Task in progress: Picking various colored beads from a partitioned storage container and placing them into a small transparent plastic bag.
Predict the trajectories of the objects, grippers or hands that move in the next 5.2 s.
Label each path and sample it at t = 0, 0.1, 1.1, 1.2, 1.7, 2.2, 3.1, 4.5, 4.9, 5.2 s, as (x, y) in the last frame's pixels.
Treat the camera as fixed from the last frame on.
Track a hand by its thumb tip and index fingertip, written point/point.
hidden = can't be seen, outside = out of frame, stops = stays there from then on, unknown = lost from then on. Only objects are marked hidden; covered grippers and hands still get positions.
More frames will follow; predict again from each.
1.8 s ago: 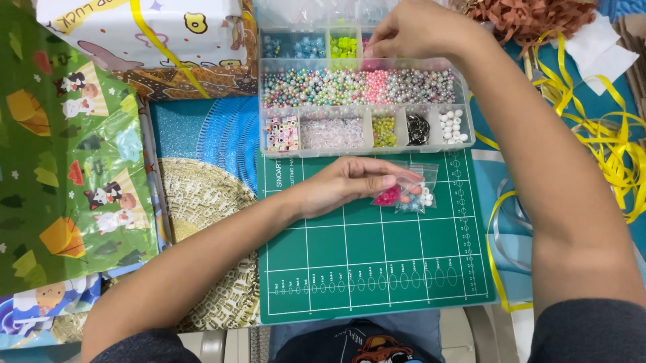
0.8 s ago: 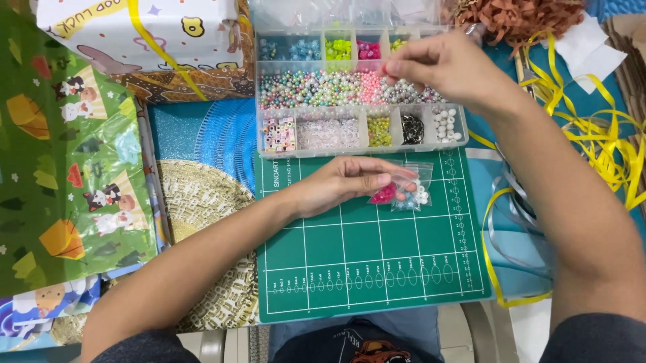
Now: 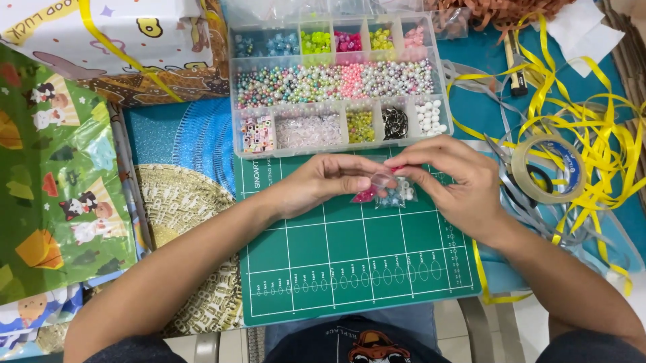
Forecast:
small clear bag of pink beads: (369, 190) (369, 189) (374, 189) (373, 189) (373, 189) (372, 190) (373, 190) (382, 190) (362, 220) (367, 220)
left hand: (373, 183)/(394, 169) (373, 184)/(394, 170) (372, 186)/(391, 171) (373, 187)/(391, 172) (376, 187)/(394, 171) (372, 191)/(391, 172) (374, 190)/(394, 173) (352, 159)/(380, 154) (336, 156)/(357, 151) (344, 159)/(364, 153)
right hand: (395, 167)/(390, 160) (396, 167)/(390, 160) (397, 172)/(388, 164) (399, 169)/(388, 161) (402, 169)/(384, 166) (396, 176)/(392, 158) (398, 174)/(401, 172) (393, 195)/(394, 186) (368, 224)/(371, 220) (376, 219)/(380, 212)

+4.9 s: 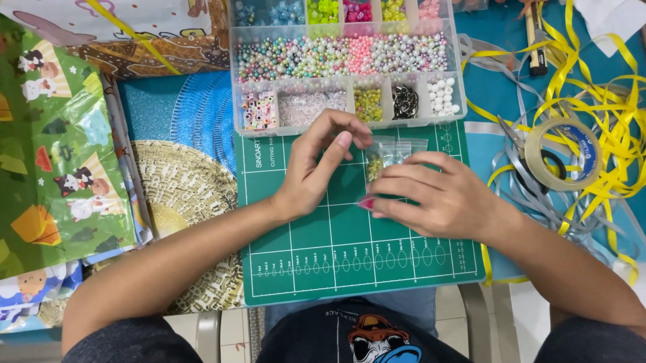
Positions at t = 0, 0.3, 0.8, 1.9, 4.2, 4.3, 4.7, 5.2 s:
small clear bag of pink beads: (367, 204) (373, 204) (388, 159) (397, 156) (398, 162) stops
small clear zip bag: hidden hidden hidden hidden hidden (498, 23) (396, 170) (396, 163)
left hand: (343, 135)/(365, 130) (350, 138)/(372, 132) (387, 182)/(399, 168) (372, 147)/(381, 134) unknown
right hand: (374, 207)/(376, 203) (382, 202)/(386, 196) (404, 150)/(407, 149) (406, 147)/(414, 142) (440, 112)/(452, 104) (456, 98)/(468, 94) (423, 149)/(422, 142) (423, 153)/(414, 139)

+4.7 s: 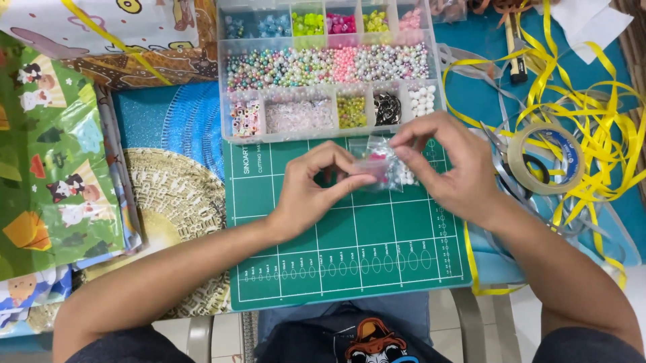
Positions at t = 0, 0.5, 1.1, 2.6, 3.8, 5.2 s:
small clear zip bag: (373, 169) (375, 164) (365, 174) (366, 163) (364, 160) (363, 158)
left hand: (370, 184)/(360, 178) (365, 173)/(360, 174) (368, 180)/(360, 176) (354, 153)/(386, 154) (350, 153)/(380, 145) (352, 148)/(382, 143)
right hand: (399, 149)/(398, 143) (398, 152)/(391, 140) (374, 177)/(376, 160) (429, 98)/(423, 96) (402, 97)/(405, 95) (383, 103)/(378, 95)

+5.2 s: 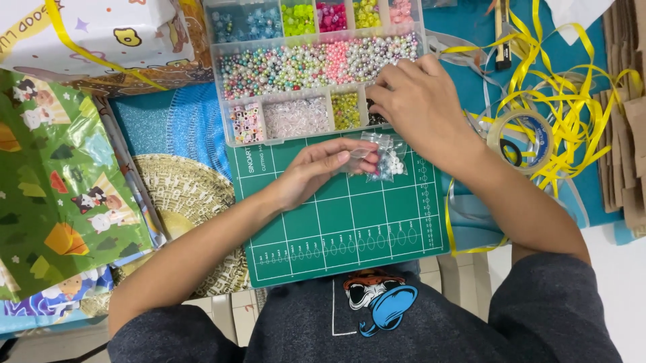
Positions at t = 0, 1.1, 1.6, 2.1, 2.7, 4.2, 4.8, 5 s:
small clear zip bag: (359, 160) (359, 162) (356, 162) (352, 162) (385, 169) stops
black cord loop with metal clasp: hidden (376, 152) (355, 154) (368, 162) (382, 171) (382, 171) hidden hidden
left hand: (350, 156)/(376, 147) (349, 159)/(375, 153) (344, 155)/(369, 150) (345, 153)/(371, 148) (330, 159)/(330, 197) (322, 142)/(334, 163) (353, 189)/(368, 153) (357, 203)/(373, 169)
right hand: (375, 97)/(370, 92) (377, 147)/(373, 142) (361, 149)/(358, 142) (357, 158)/(361, 151) (403, 143)/(403, 120) outside (355, 186)/(360, 172) (351, 188)/(358, 174)

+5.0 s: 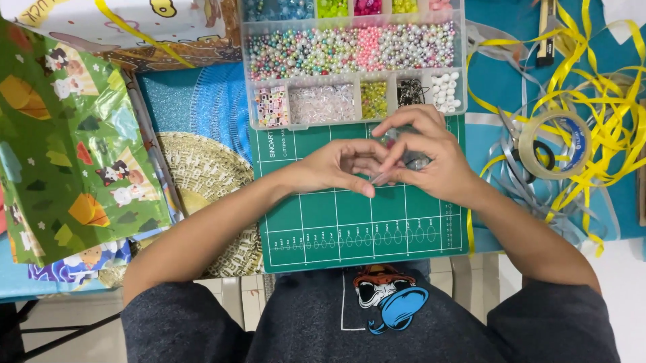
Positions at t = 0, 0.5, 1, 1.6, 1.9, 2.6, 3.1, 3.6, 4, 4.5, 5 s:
small clear zip bag: (382, 176) (385, 174) (382, 162) (374, 169) (373, 174) (371, 160) (362, 168) stops
left hand: (380, 195)/(399, 162) (379, 192)/(396, 159) (378, 173)/(390, 156) (392, 187)/(395, 157) (376, 158)/(398, 165) (371, 146)/(395, 144) (357, 151)/(384, 149) (351, 155)/(372, 137) (355, 155)/(385, 155) stops
right hand: (375, 180)/(382, 167) (376, 180)/(384, 160) (390, 188)/(383, 160) (376, 176)/(373, 169) (381, 175)/(374, 178) (377, 160)/(388, 153) (304, 109)/(300, 107) (273, 105)/(279, 103) (275, 100)/(278, 99) (282, 113)/(271, 112) (266, 124)/(272, 110)

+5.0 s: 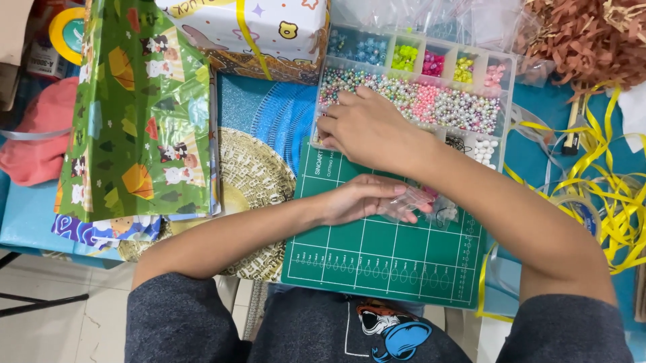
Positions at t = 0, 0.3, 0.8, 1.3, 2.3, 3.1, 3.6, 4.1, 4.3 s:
right hand: (321, 143)/(328, 132) (326, 142)/(334, 137) (345, 139)/(336, 140) (330, 142)/(332, 138) (326, 144)/(331, 141) (335, 152)/(335, 147) (337, 165)/(335, 146) stops

